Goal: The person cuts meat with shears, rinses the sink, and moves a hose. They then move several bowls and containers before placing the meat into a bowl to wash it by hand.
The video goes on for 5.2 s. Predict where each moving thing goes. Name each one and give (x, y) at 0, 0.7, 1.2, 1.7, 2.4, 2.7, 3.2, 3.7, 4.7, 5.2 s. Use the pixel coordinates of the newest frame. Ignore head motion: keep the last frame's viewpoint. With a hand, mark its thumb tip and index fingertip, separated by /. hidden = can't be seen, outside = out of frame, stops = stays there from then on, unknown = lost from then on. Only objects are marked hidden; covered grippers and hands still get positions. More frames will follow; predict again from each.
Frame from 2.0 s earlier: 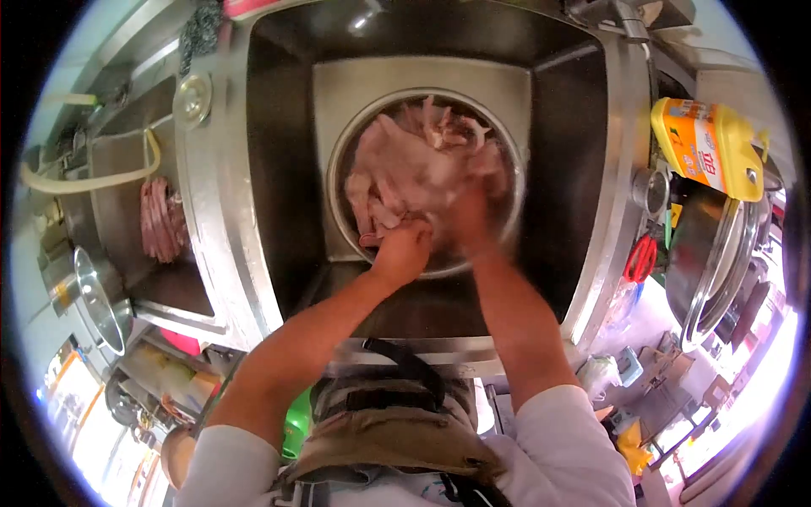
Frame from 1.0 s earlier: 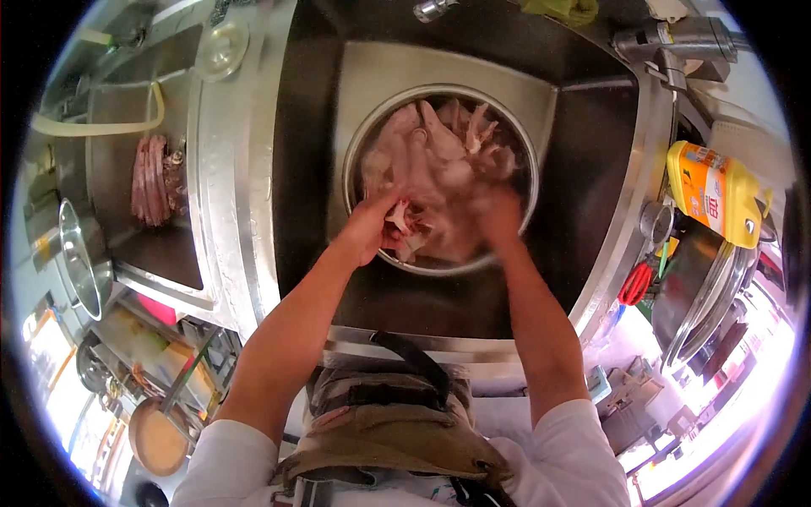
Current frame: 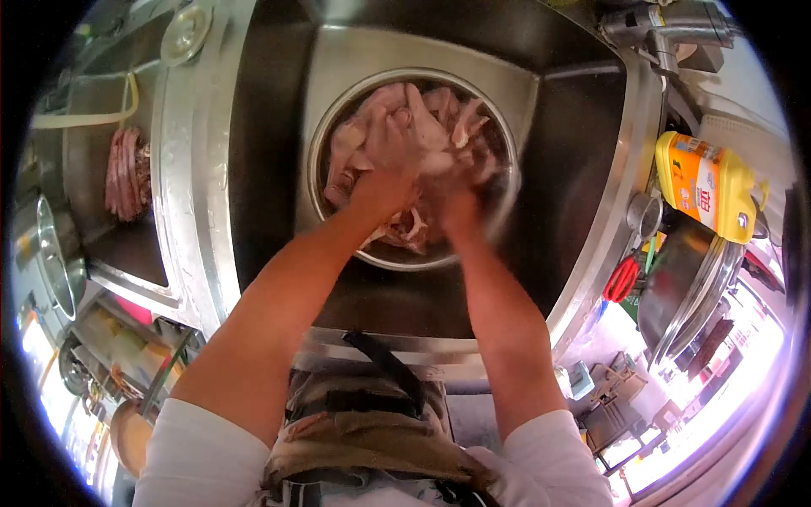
bunch of ragged raw meat and bone scraps: (398, 218) (401, 219) (389, 217) (359, 232) (375, 253) (365, 243) (355, 237) (339, 216) (346, 233) (340, 252)
left hand: (413, 189)/(409, 155) (407, 176)/(397, 161) (396, 197)/(399, 190) (365, 202)/(374, 217) (394, 219)/(406, 237) (369, 210)/(393, 225) (352, 216)/(377, 231) (327, 201)/(361, 216) (335, 212)/(354, 229) (322, 240)/(340, 245)
right hand: (446, 191)/(450, 180) (433, 200)/(443, 174) (459, 190)/(467, 177) (462, 197)/(465, 185) (442, 198)/(439, 198) (436, 198)/(428, 205) (418, 211)/(422, 214) (460, 153)/(479, 145) (397, 239)/(396, 230) (390, 227)/(374, 239)

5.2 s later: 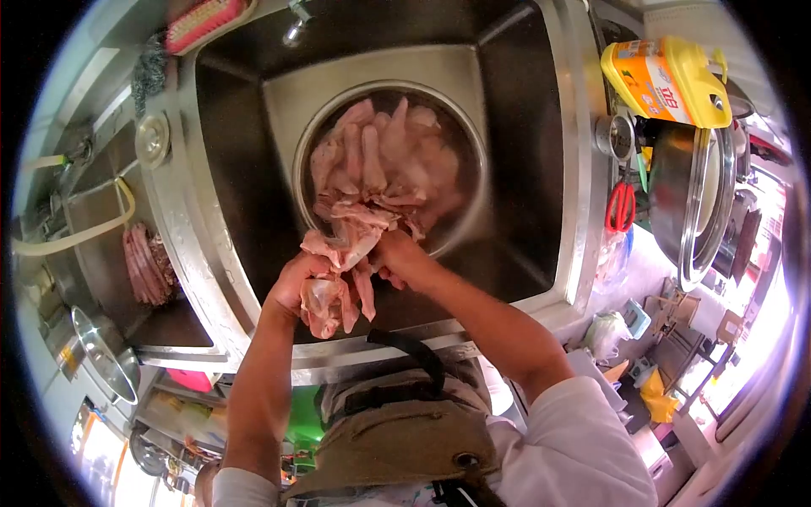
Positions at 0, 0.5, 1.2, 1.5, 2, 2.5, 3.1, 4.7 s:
bunch of ragged raw meat and bone scraps: (340, 269) (303, 267) (281, 282) (282, 285) (293, 291) (257, 299) (269, 286) (111, 190)
left hand: (321, 263)/(338, 263) (277, 262)/(306, 252) (254, 277)/(283, 259) (252, 284)/(288, 264) (267, 294)/(303, 274) (230, 303)/(261, 273) (238, 294)/(272, 258) (108, 195)/(114, 198)
right hand: (373, 234)/(366, 249) (410, 196)/(406, 184) (435, 181)/(430, 159) (428, 192)/(420, 150) (431, 204)/(428, 204) (437, 173)/(422, 197) (395, 239)/(369, 231) (382, 277)/(378, 281)

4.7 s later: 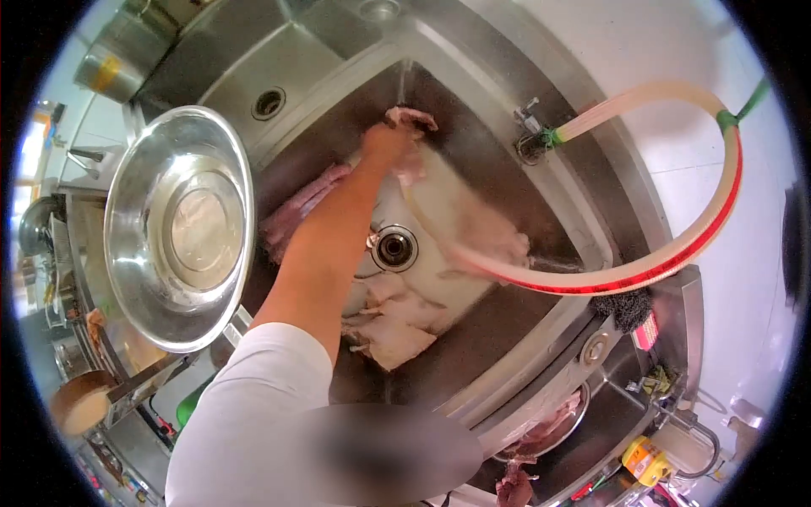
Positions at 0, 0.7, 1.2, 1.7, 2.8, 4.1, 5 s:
bunch of ragged raw meat and bone scraps: (407, 131) (410, 159) stops
bunch of long raw poultry bones: hidden hidden (574, 481) (588, 502) (585, 504) (573, 502) (574, 502)
left hand: (403, 131)/(392, 135) (469, 274)/(472, 272) (561, 498)/(574, 474) outside/(592, 489) outside/(584, 496) outside/(577, 496) (573, 506)/(579, 497)
right hand: (522, 473)/(516, 472) (544, 468)/(546, 456) (565, 497)/(584, 482) outside outside outside outside

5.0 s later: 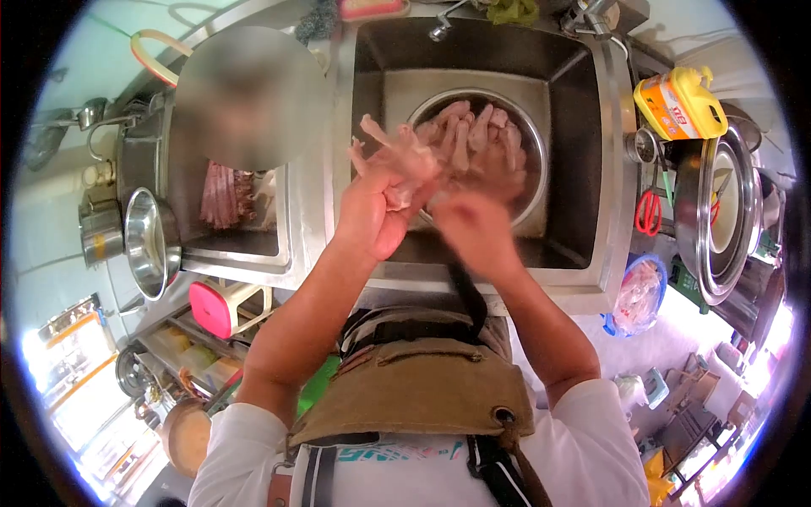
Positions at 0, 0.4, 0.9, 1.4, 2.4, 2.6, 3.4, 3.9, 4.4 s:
bunch of long raw poultry bones: (398, 162) (410, 166) (399, 160) (410, 166) (423, 185) (421, 173) hidden hidden hidden
left hand: (404, 168)/(412, 153) (417, 183)/(419, 159) (397, 163)/(415, 148) (415, 185)/(415, 174) (430, 191)/(418, 174) (425, 180)/(412, 170) (470, 165)/(460, 155) (459, 151)/(452, 145) (441, 154)/(438, 147)
right hand: (441, 211)/(440, 214) (437, 200)/(442, 199) (436, 209)/(437, 216) (434, 214)/(432, 205) (437, 218)/(423, 191) (439, 213)/(442, 215) (491, 170)/(493, 166) (482, 178)/(488, 169) (476, 184)/(480, 175)

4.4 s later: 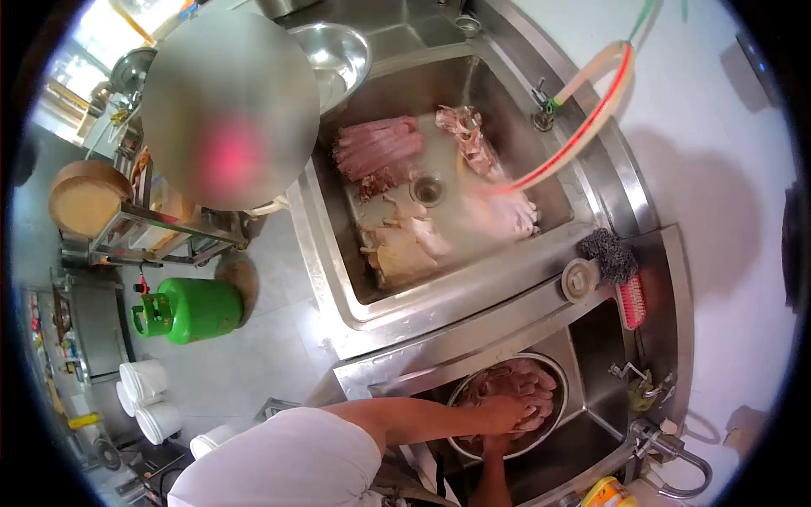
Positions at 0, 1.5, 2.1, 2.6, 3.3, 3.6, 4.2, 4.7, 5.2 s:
bunch of long raw poultry bones: hidden (477, 430) (481, 428) (479, 432) (493, 461) (503, 452) (509, 431) (501, 425) (494, 426)
left hand: (521, 416)/(523, 406) (483, 422)/(476, 424) (493, 420)/(483, 423) (494, 434)/(499, 424) (504, 455)/(514, 448) (502, 445)/(516, 439) (514, 420)/(513, 412) (509, 414)/(519, 404) (510, 420)/(503, 419)
right hand: (491, 421)/(498, 416) (486, 435)/(494, 431) (502, 446)/(495, 437) (521, 452)/(513, 439) (512, 468)/(516, 457) (533, 462)/(521, 453) (504, 448)/(495, 455) (504, 424)/(514, 420) (533, 451)/(525, 449)

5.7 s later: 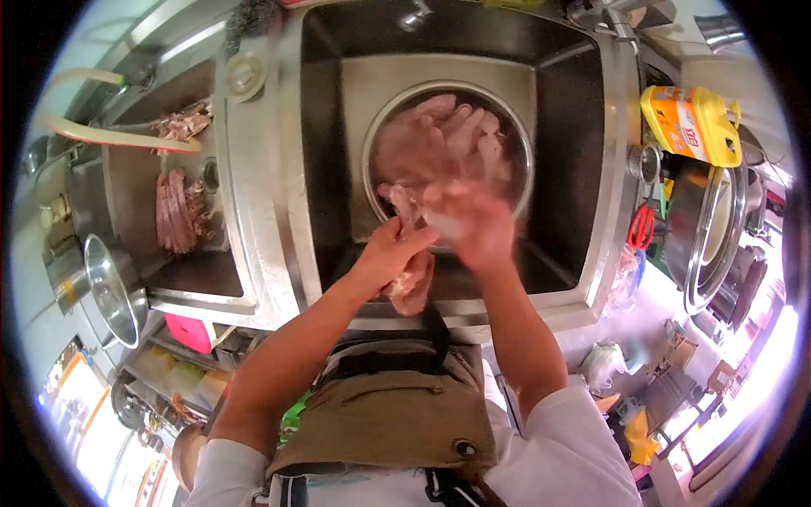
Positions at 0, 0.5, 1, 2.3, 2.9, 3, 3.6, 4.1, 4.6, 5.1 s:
bunch of long raw poultry bones: (409, 253) (395, 253) (392, 230) (365, 247) (359, 246) (364, 243) (329, 243) (326, 248) (338, 244) (358, 245)
left hand: (430, 229)/(424, 232) (404, 248)/(416, 232) (386, 242)/(390, 229) (377, 255)/(374, 231) (376, 254)/(373, 225) (383, 251)/(378, 220) (332, 224)/(343, 217) (321, 225)/(337, 219) (346, 222)/(348, 210) (364, 209)/(372, 206)
right hand: (476, 199)/(457, 197) (437, 246)/(423, 235) (427, 233)/(425, 247) (506, 248)/(501, 259) (480, 226)/(484, 223) (430, 243)/(437, 233) (423, 222)/(422, 200) (465, 189)/(471, 170) (474, 192)/(477, 196) (472, 198)/(466, 193)

